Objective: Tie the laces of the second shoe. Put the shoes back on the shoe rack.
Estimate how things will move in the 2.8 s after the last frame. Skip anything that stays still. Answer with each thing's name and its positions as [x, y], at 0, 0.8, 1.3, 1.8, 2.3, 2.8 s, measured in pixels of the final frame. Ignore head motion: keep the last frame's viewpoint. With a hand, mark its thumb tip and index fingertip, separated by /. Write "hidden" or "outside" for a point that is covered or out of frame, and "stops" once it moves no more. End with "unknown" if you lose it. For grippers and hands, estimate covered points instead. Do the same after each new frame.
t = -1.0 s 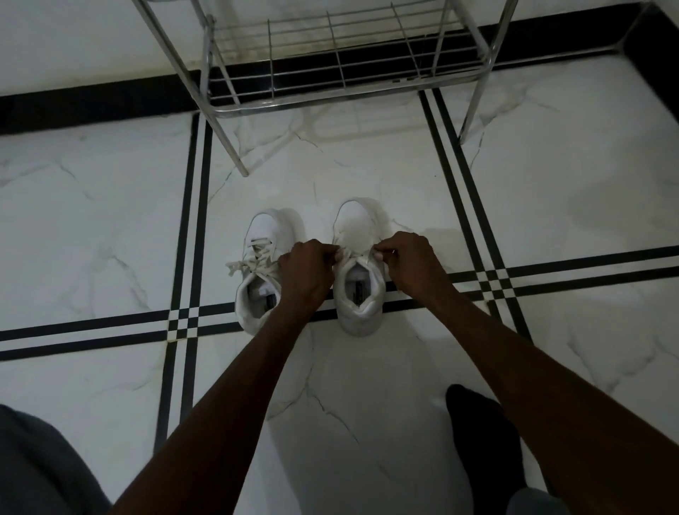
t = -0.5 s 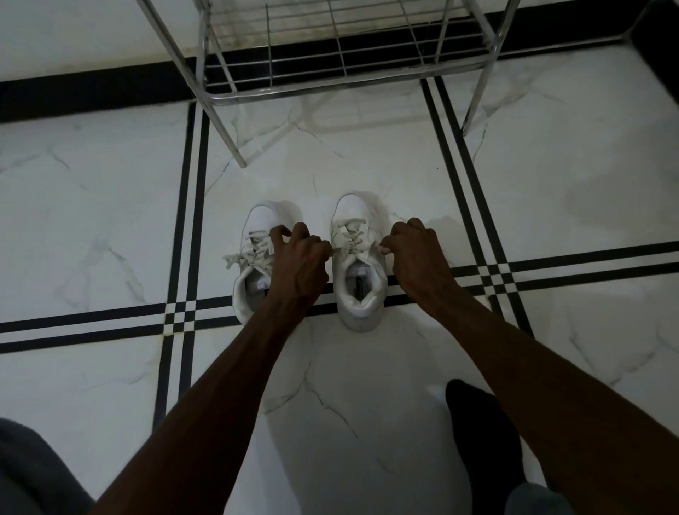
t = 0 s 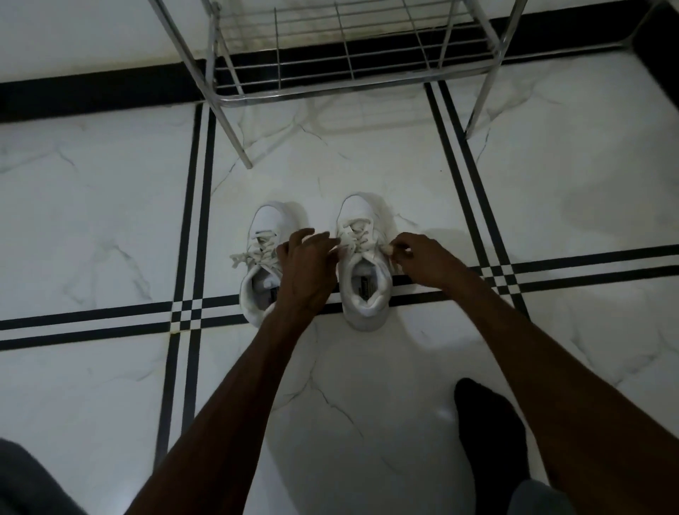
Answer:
white sneaker: [265, 261] [280, 266] [297, 204] outside outside outside
white sneaker: [363, 260] [331, 261] [359, 202] outside outside outside
left hand: [336, 254]/[337, 251] [280, 282]/[263, 263] [292, 237]/[276, 212] outside outside outside
right hand: [385, 250]/[390, 253] [339, 276]/[344, 245] [370, 227]/[382, 184] outside outside outside

